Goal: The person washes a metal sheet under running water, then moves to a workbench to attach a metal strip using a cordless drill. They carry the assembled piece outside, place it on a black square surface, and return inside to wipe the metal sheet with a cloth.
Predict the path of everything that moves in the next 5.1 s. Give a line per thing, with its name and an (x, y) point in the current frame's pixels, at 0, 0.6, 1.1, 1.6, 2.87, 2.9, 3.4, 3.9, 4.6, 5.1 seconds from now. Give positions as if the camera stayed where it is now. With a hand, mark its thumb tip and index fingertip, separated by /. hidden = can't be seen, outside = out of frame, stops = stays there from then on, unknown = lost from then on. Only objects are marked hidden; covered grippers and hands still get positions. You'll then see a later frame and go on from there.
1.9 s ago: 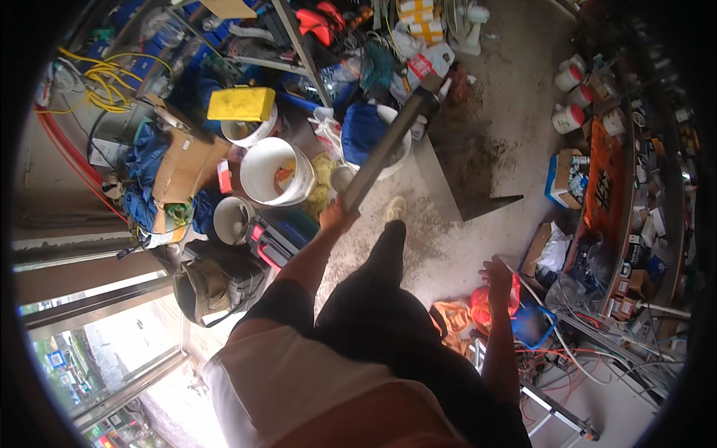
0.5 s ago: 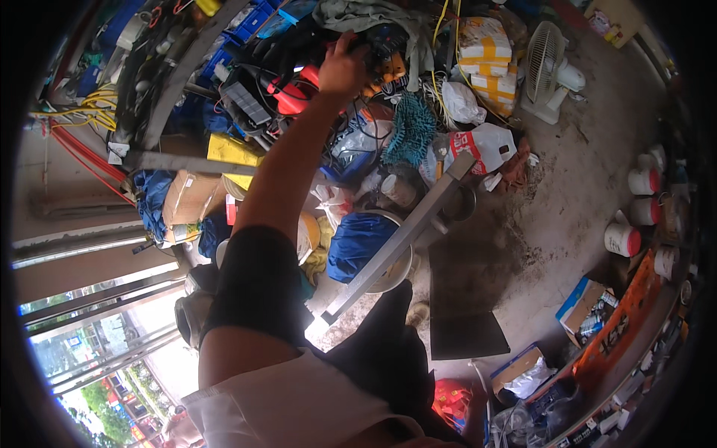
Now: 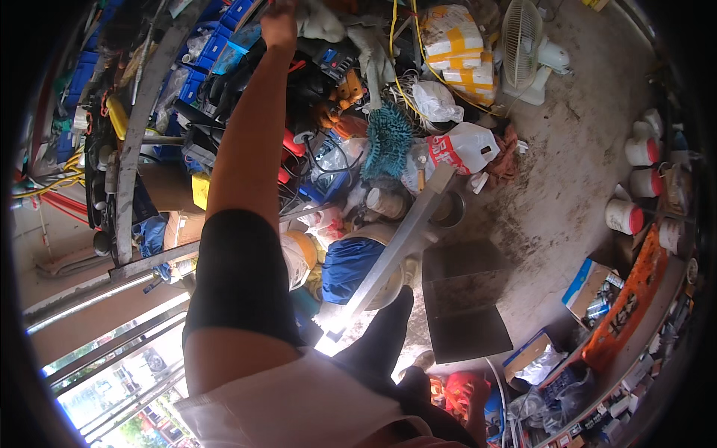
bent stainless steel sheet: (465, 300) (465, 300) (468, 304) (476, 286) (477, 301) (476, 305) (474, 292) (477, 287) (464, 282) (508, 280)
grey-green cloth: (342, 31) (498, 382) (378, 410) (362, 400) (458, 314) (469, 312) (428, 300) (463, 326) (443, 344) (412, 364)
left hand: (298, 11)/(299, 7) (506, 377)/(526, 356) (367, 391)/(370, 381) (349, 391)/(360, 384) (465, 294)/(454, 281) (473, 301)/(465, 287) (432, 277)/(426, 259) (458, 336)/(454, 321) (453, 368)/(446, 354) (406, 366)/(395, 354)
right hand: (476, 378)/(475, 375) (527, 360)/(515, 336) (459, 360)/(466, 347) (455, 314)/(458, 311) (513, 321)/(513, 319) (513, 321)/(512, 318) (518, 319)/(515, 316) (519, 312)/(515, 310) (487, 335)/(488, 332) (530, 336)/(538, 338)

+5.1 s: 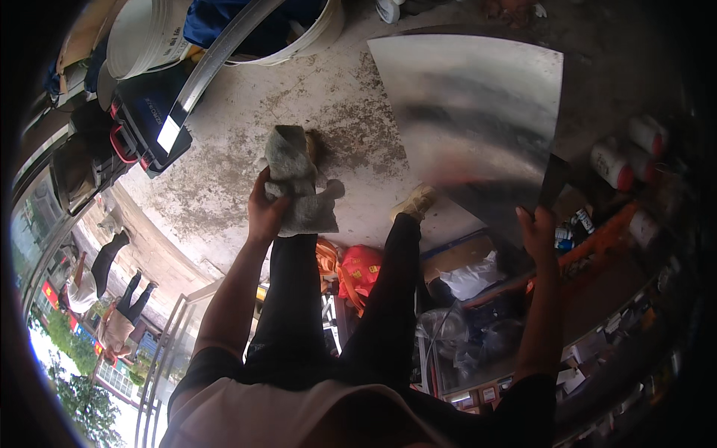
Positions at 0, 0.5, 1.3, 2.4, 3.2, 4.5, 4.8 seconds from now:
bent stainless steel sheet: (476, 129) (477, 137) (500, 164) (490, 204) (568, 208) (589, 245) (579, 216)
grey-green cloth: (296, 185) (291, 197) (466, 115) (407, 130) hidden (503, 199) (448, 196)
left hand: (287, 193)/(273, 168) (283, 204)/(271, 178) (445, 171)/(458, 125) (391, 196)/(393, 157) unknown
right hand: (515, 209)/(523, 220) (463, 204)/(471, 185) (494, 247)/(506, 219) (499, 313)/(506, 299) (526, 331)/(548, 312) (634, 336)/(641, 317) (607, 349)/(629, 332)

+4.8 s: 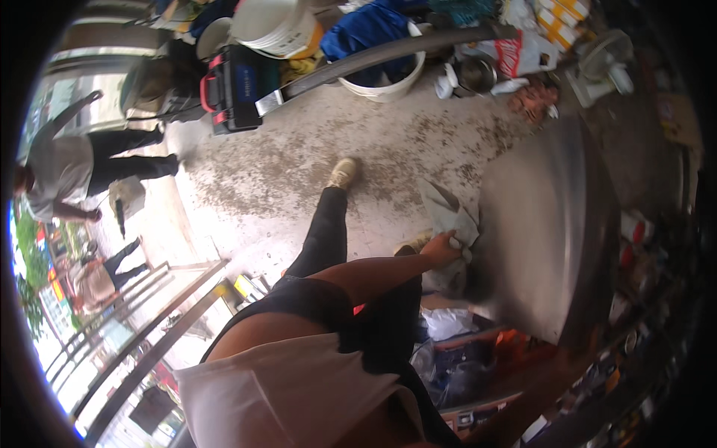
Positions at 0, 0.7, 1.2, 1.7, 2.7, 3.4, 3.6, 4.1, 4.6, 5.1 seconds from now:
long metal channel strip: (381, 53) (381, 53) (388, 40) (511, 159) (197, 381) (186, 402) (174, 399) (121, 325) (109, 290) (114, 278)
bent stainless steel sheet: (543, 230) (546, 248) (551, 252) (590, 229) (308, 301) (174, 336) (154, 328) (119, 272) (89, 226) (85, 214)
grey-green cloth: (448, 237) outside outside outside hidden hidden hidden hidden hidden hidden
left hand: (460, 254)/(455, 232) (507, 5)/outside (395, 63)/(389, 50) (462, 185)/(461, 140) (232, 385)/(216, 383) (206, 397)/(199, 395) (192, 391)/(186, 392) (159, 337)/(154, 337) (134, 293)/(132, 295) (131, 277)/(131, 279)
right hand: (574, 333)/(592, 323) (608, 304)/(605, 299) (605, 303)/(607, 299) (601, 278)/(610, 271) (352, 304)/(349, 297) (178, 328)/(178, 322) (158, 323)/(160, 318) (113, 261)/(114, 258) (83, 213)/(84, 212) (77, 202)/(78, 201)

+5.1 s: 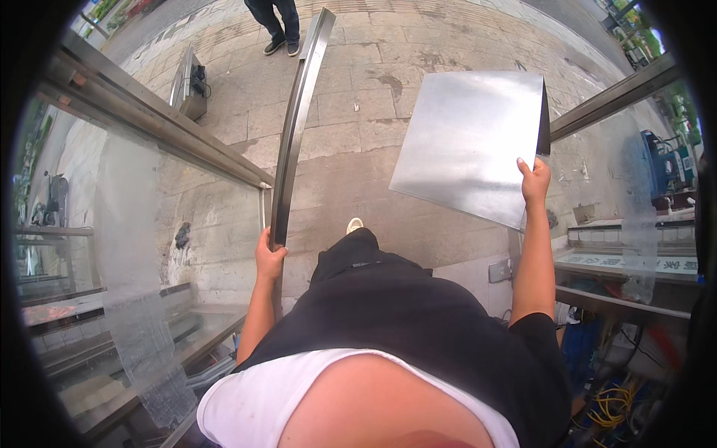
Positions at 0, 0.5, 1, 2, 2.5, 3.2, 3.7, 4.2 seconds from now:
long metal channel strip: (287, 168) (320, 69) (342, 43) outside outside outside outside outside
bent stainless steel sheet: (476, 143) (477, 68) (480, 48) (512, 17) (517, 4) outside outside outside
left hand: (285, 250)/(278, 229) (317, 116)/(311, 105) (345, 61)/(337, 61) outside outside outside outside outside
right hand: (518, 161)/(518, 159) (508, 74)/(508, 74) (501, 53)/(502, 54) (526, 19)/(526, 20) (526, 6)/(528, 7) outside outside outside

